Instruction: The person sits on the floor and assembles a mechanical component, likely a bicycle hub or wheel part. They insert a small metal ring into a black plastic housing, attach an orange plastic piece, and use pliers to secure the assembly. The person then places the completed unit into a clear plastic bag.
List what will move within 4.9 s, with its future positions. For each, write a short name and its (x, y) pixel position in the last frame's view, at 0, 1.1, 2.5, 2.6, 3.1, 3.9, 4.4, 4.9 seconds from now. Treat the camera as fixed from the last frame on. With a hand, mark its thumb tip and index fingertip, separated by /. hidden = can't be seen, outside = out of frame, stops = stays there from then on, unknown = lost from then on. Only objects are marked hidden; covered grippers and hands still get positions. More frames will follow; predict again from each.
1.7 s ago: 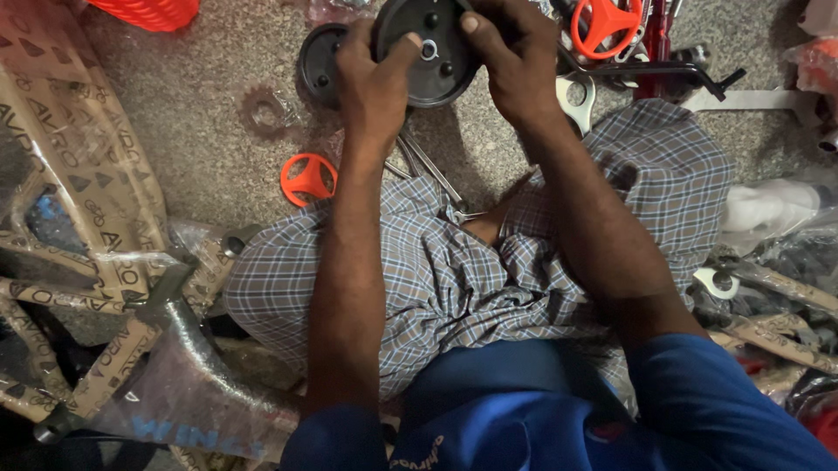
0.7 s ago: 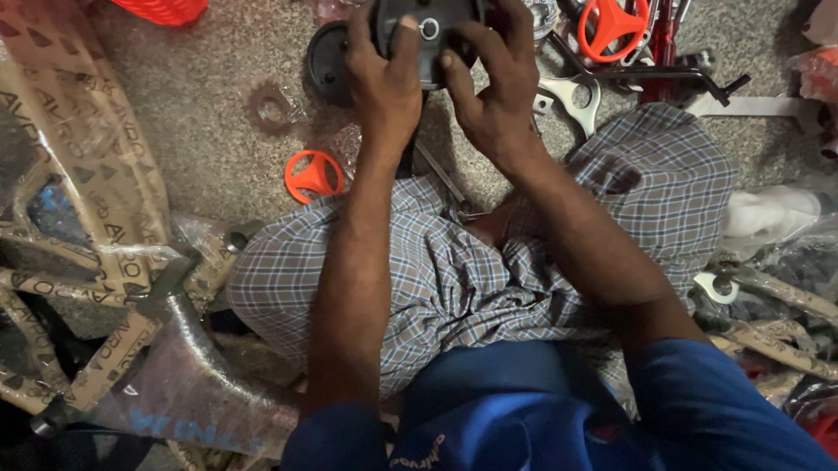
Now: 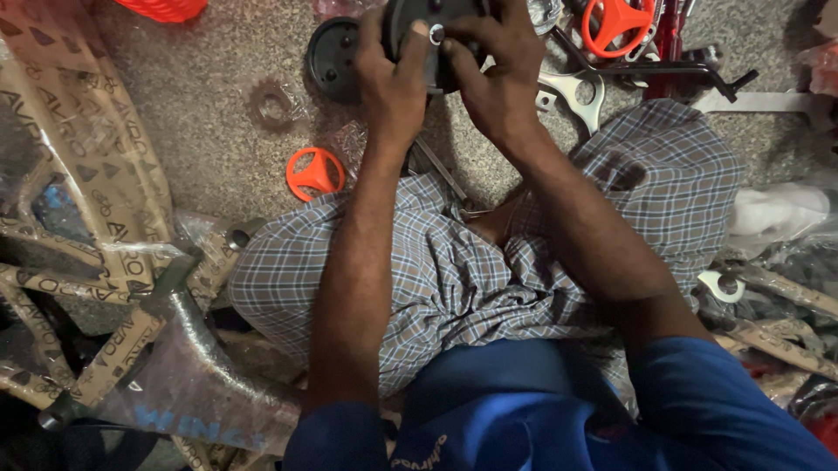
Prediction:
black training wheel with bracket: (435, 35) (401, 31) (436, 84) (442, 86) (459, 63) (473, 72) (491, 93) (487, 68)
metal pliers: hidden (406, 129) (535, 222) (513, 218) (570, 128) (562, 145) (536, 169) (506, 166)
left hand: (421, 27)/(407, 9) (366, 6)/(354, 15) (427, 78)/(416, 26) (431, 85)/(421, 32) (452, 58)/(426, 3) (460, 79)/(445, 9) (474, 104)/(476, 28) (472, 82)/(453, 10)
right hand: (449, 44)/(454, 24) (410, 170)/(414, 153) (513, 247)/(501, 216) (505, 253)/(490, 225) (529, 153)/(523, 127) (555, 183)/(540, 155) (576, 204)/(536, 199) (509, 197)/(476, 203)

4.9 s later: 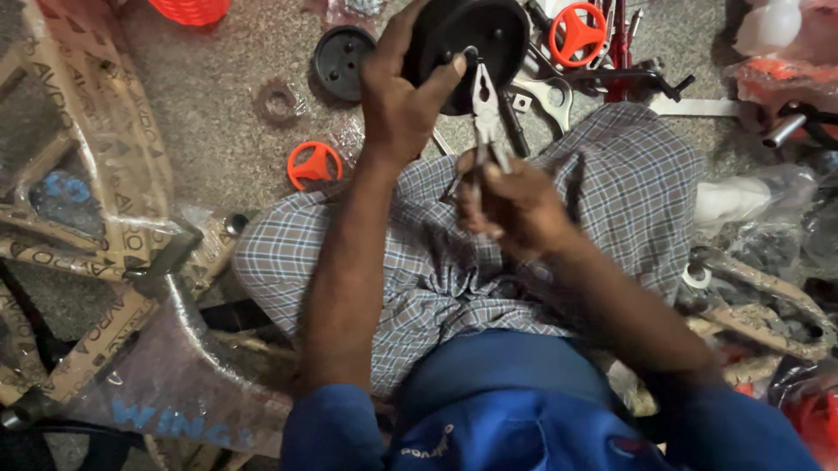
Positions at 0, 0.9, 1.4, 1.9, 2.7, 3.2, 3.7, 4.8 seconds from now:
black training wheel with bracket: (469, 52) (476, 59) (388, 46) (305, 65) (311, 43) (451, 64) (442, 60) (453, 58)
metal pliers: (487, 124) (494, 128) hidden hidden (446, 200) stops
orange plastic hubcap: (314, 166) (314, 166) (314, 166) (334, 162) (364, 154) (453, 57) (434, 44) (461, 53)
left hand: (457, 65)/(440, 4) (466, 77)/(461, 16) (379, 41)/(363, 20) (221, 31)/(221, 22) (206, 18)/outside (394, 12)/(450, 32) (393, 23)/(446, 45) (444, 45)/(444, 23)
right hand: (491, 164)/(462, 173) (497, 165)/(479, 173) (469, 168)/(470, 151) (336, 180)/(332, 144) (376, 135)/(374, 113) (474, 49)/(494, 38) (429, 81)/(442, 40) (490, 43)/(477, 8)

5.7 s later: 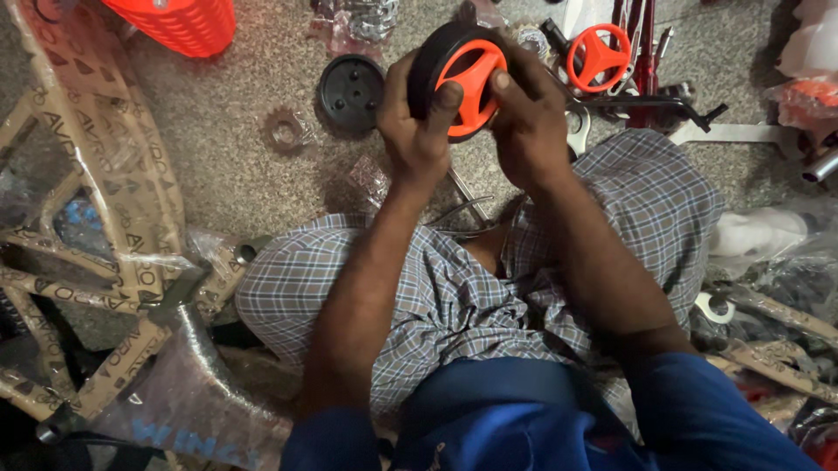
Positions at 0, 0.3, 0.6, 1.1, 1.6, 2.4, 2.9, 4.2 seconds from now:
black training wheel with bracket: (461, 81) (475, 120) (477, 115) (484, 115) (472, 108) (756, 243) outside hidden
orange plastic hubcap: (469, 88) (477, 129) (481, 124) (489, 122) (471, 112) hidden hidden hidden
left hand: (452, 88)/(432, 47) (469, 95)/(466, 69) (469, 95)/(459, 61) (473, 99)/(471, 84) (427, 63)/(451, 74) (406, 75)/(421, 78) (365, 60)/(379, 69) (357, 56)/(359, 62)
right hand: (500, 79)/(491, 43) (508, 106)/(502, 66) (502, 96)/(493, 51) (516, 90)/(499, 55) (511, 90)/(485, 58) unknown

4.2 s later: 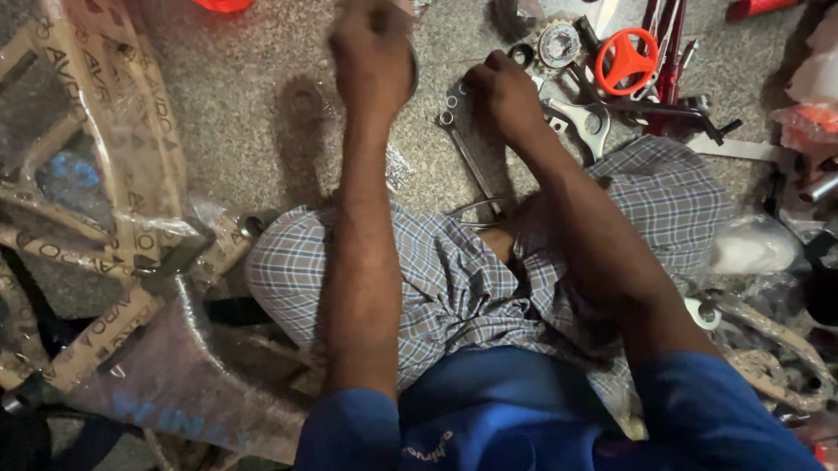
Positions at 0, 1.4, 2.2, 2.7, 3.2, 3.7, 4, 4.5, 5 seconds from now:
black plastic wheel: (380, 68) (380, 68) (380, 68) (380, 68) (380, 68) (380, 68) (380, 68) (380, 68) (445, 63)
black metal wheel bracket: hidden (718, 52) (426, 86) (443, 77) (441, 75) (446, 75) (458, 86) (471, 90) (388, 33)
small metal washer: (465, 89) (465, 89) (465, 89) hidden hidden hidden (520, 33) (506, 34) hidden
left hand: (402, 16)/(402, 24) (635, 92)/(650, 65) (441, 57)/(431, 39) (466, 56)/(445, 67) (467, 60)/(448, 67) (470, 67)/(453, 65) (479, 83)/(463, 75) (490, 91)/(474, 84) (416, 28)/(393, 14)
right hand: (474, 89)/(470, 82) (475, 91)/(474, 75) (477, 94)/(483, 87) (467, 104)/(464, 90) (469, 101)/(474, 96) (458, 103)/(467, 92) (517, 43)/(519, 33) (516, 34)/(518, 27) (445, 56)/(454, 49)

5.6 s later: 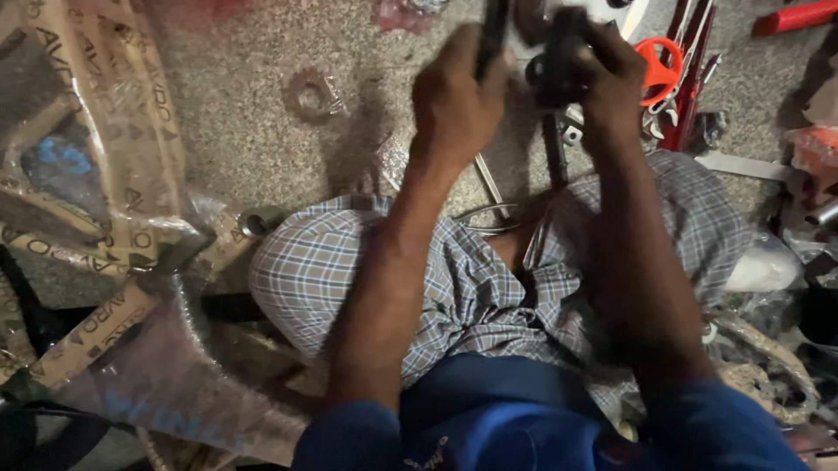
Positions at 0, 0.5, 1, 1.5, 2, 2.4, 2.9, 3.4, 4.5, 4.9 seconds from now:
black plastic wheel: (566, 58) (616, 42) (597, 52) (488, 16) (519, 21) (527, 15) (545, 35) (534, 44) (525, 72) (537, 67)
black metal wheel bracket: (490, 55) (501, 104) (494, 114) (445, 94) (460, 98) (463, 100) (479, 97) (466, 91) (397, 147) (398, 149)
small metal washer: (471, 105) (471, 105) (471, 105) (471, 105) (536, 56) (604, 6) (546, 35) hidden (521, 72) (532, 70)
left hand: (506, 55)/(488, 42) (523, 98)/(523, 81) (512, 110)/(518, 98) (480, 69)/(464, 63) (489, 72)/(490, 54) (497, 52)/(498, 80) (528, 78)/(501, 95) (510, 66)/(489, 89) (513, 65)/(480, 87) (521, 72)/(483, 102)
right hand: (576, 47)/(573, 25) (604, 36)/(590, 21) (606, 37)/outside (558, 60)/(540, 85) (478, 108)/(483, 99) (593, 19)/(600, 13) (557, 29)/(561, 26) (581, 35)/(580, 36) (567, 57)/(567, 43) (568, 45)/(570, 38)

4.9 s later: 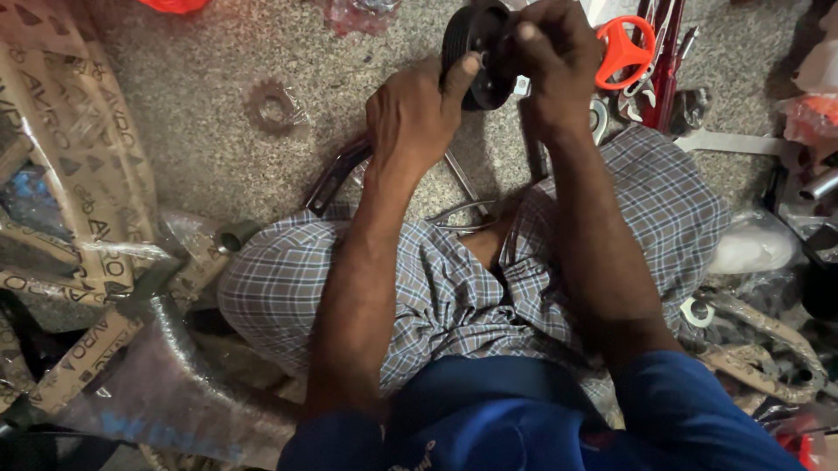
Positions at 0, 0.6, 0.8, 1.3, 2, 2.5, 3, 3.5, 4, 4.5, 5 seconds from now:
black plastic wheel: (481, 56) (482, 57) (483, 62) (481, 71) (487, 75) (497, 54) (499, 56) (498, 52) (481, 58) (474, 58) (447, 54)
black metal wheel bracket: (360, 149) (362, 157) (363, 156) (358, 159) (361, 155) (370, 142) (373, 144) (383, 154) hidden hidden hidden
small metal washer: (483, 59) (485, 60) (486, 65) hidden hidden hidden hidden (499, 55) (485, 63) (481, 66) (456, 62)
left hand: (473, 62)/(444, 94) (462, 53)/(442, 104) (461, 53)/(441, 106) (465, 53)/(443, 105) (481, 68)/(447, 112) (493, 72)/(454, 94) (498, 78)/(460, 101) (472, 79)/(459, 83) (462, 80)/(448, 39) (466, 65)/(447, 37) (436, 56)/(421, 25)
right hand: (522, 30)/(523, 23) (537, 29)/(541, 17) (539, 24)/(543, 17) (497, 70)/(503, 61) (499, 64)/(505, 47) (525, 42)/(529, 25) (515, 51)/(515, 33) (556, 25)/outside (548, 30)/(534, 13) (548, 39)/(532, 31) (437, 229)/(422, 214)

